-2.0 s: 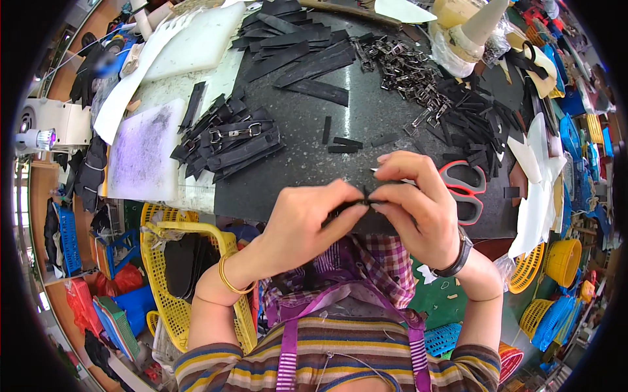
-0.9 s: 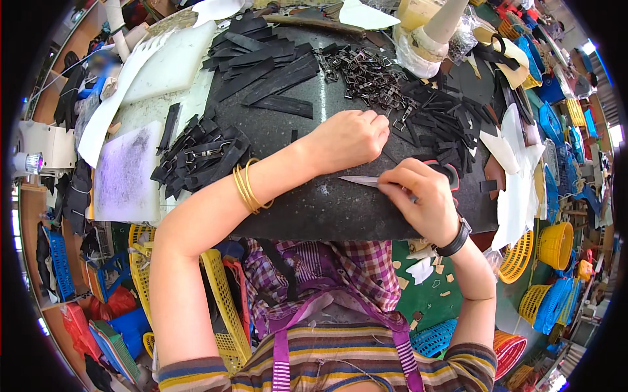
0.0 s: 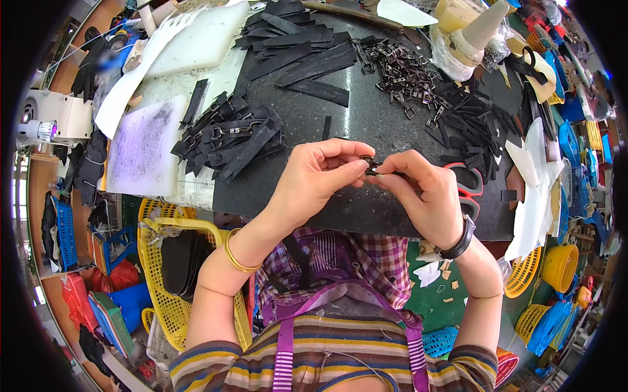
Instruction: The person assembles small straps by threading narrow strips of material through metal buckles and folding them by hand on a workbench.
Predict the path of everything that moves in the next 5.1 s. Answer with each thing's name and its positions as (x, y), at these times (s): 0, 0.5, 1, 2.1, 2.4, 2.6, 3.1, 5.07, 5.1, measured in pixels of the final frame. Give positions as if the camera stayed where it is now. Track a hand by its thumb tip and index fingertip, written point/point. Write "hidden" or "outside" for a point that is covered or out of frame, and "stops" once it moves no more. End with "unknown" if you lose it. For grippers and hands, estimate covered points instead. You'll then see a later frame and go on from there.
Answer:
long black strip: (312, 64) (312, 64) (312, 64) (362, 169) (367, 176) (360, 181) (378, 185) (349, 176) (350, 175)
metal clasp buckle: (369, 164) (370, 177) (345, 171) hidden hidden hidden hidden (352, 196) (349, 195)
short black strip: (377, 168) (374, 178) (367, 176) (362, 175) hidden hidden hidden hidden hidden
left hand: (364, 166)/(372, 153) (362, 179)/(373, 168) (362, 170)/(370, 159) (350, 176)/(358, 156) (355, 187)/(360, 164) (353, 189)/(355, 168) (359, 193)/(365, 186) (346, 194)/(349, 182) (342, 195)/(346, 184)
right hand: (384, 180)/(387, 170) (388, 202)/(381, 185) (377, 178)/(375, 164) (372, 181)/(374, 168) (376, 178)/(373, 161) (374, 182)/(372, 168) (383, 197)/(373, 191) (356, 138)/(352, 129) (362, 152)/(355, 143)

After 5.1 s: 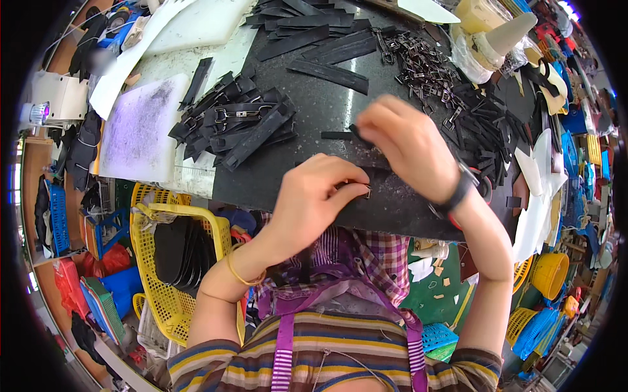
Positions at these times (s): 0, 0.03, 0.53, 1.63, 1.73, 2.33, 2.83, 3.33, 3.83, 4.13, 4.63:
long black strip: (361, 171) (363, 170) (369, 172) (358, 172) (358, 171) (365, 163) (379, 224) (381, 199) (396, 213) (373, 197) (281, 109)
metal clasp buckle: (365, 192) (363, 191) (383, 216) (367, 199) (365, 199) (376, 213) (385, 225) (386, 213) (387, 202) (387, 196) hidden
short black strip: hidden hidden (375, 203) (383, 193) (382, 194) hidden hidden hidden hidden hidden hidden
left hand: (358, 190)/(363, 177) (355, 191)/(360, 179) (362, 207)/(371, 193) (364, 206)/(360, 195) (362, 205)/(360, 194) (370, 201)/(368, 186) (368, 228)/(373, 212) (378, 202)/(387, 193) (373, 225)/(383, 207) (375, 212)/(376, 197) (283, 126)/(279, 110)
right hand: (374, 131)/(370, 122) (380, 147)/(373, 137) (382, 204)/(372, 195) (392, 186)/(384, 177) (395, 188)/(387, 177) (396, 199)/(396, 180) (398, 229)/(397, 211) (391, 238)/(412, 231) (409, 224)/(406, 211) (398, 203)/(398, 183) (369, 146)/(374, 137)

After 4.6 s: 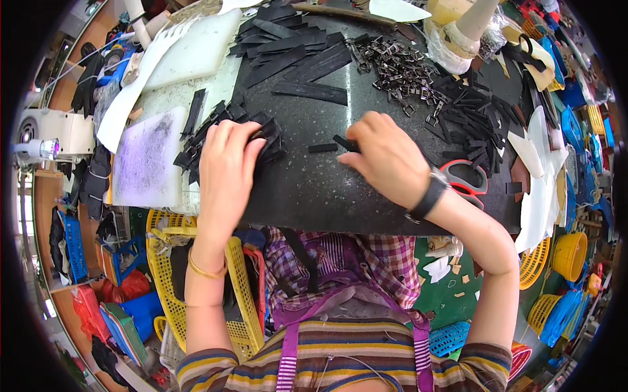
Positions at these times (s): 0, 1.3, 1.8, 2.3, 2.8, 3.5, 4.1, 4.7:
long black strip: (261, 132) (235, 156) stops
long black strip: (311, 91) (311, 91) (311, 91) (327, 115) (362, 162) (364, 168) (380, 175) (363, 189)
metal clasp buckle: hidden (366, 161) (368, 146) hidden hidden hidden hidden (368, 193)
short black strip: (345, 144) (379, 162) (365, 145) (358, 155) (362, 171) hidden hidden hidden
left hand: (269, 147)/(263, 133) (360, 160)/(373, 143) (339, 137)/(345, 125) (309, 113)/(320, 106) (352, 173)/(356, 150) (346, 185)/(349, 169) (357, 196)/(367, 185) (352, 204)/(353, 190)
right hand: (352, 154)/(355, 145) (379, 169)/(381, 152) (368, 155)/(372, 144) (369, 160)/(358, 146) (368, 174)/(373, 159) (368, 181)/(371, 168) (381, 196)/(376, 188) (369, 206)/(370, 192)

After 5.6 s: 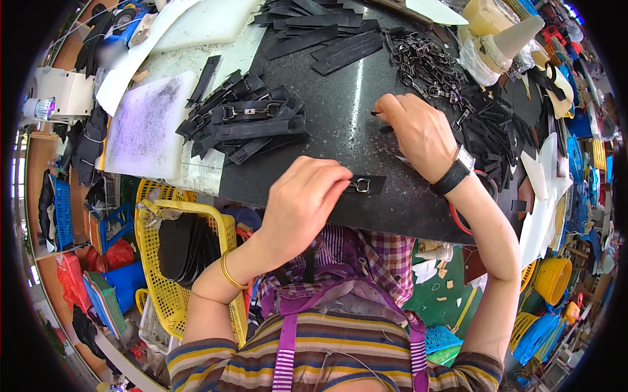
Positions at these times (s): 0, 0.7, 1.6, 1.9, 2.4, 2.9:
long black strip: (339, 180) (362, 187) (342, 155) (358, 170) (384, 161) (381, 190)
metal clasp buckle: (357, 184) (360, 205) (362, 184) (360, 187) hidden hidden
short black strip: (376, 114) (379, 200) (375, 186) (370, 186) hidden hidden
left hand: (343, 187)/(345, 174) (352, 203)/(356, 191) (359, 189)/(364, 178) (356, 193)/(353, 182) (368, 172)/(370, 156) (392, 190)/(390, 175)
right hand: (389, 126)/(385, 115) (390, 196)/(384, 191) (383, 154)/(378, 129) (382, 181)/(375, 165) (398, 173)/(396, 160) (400, 200)/(410, 197)

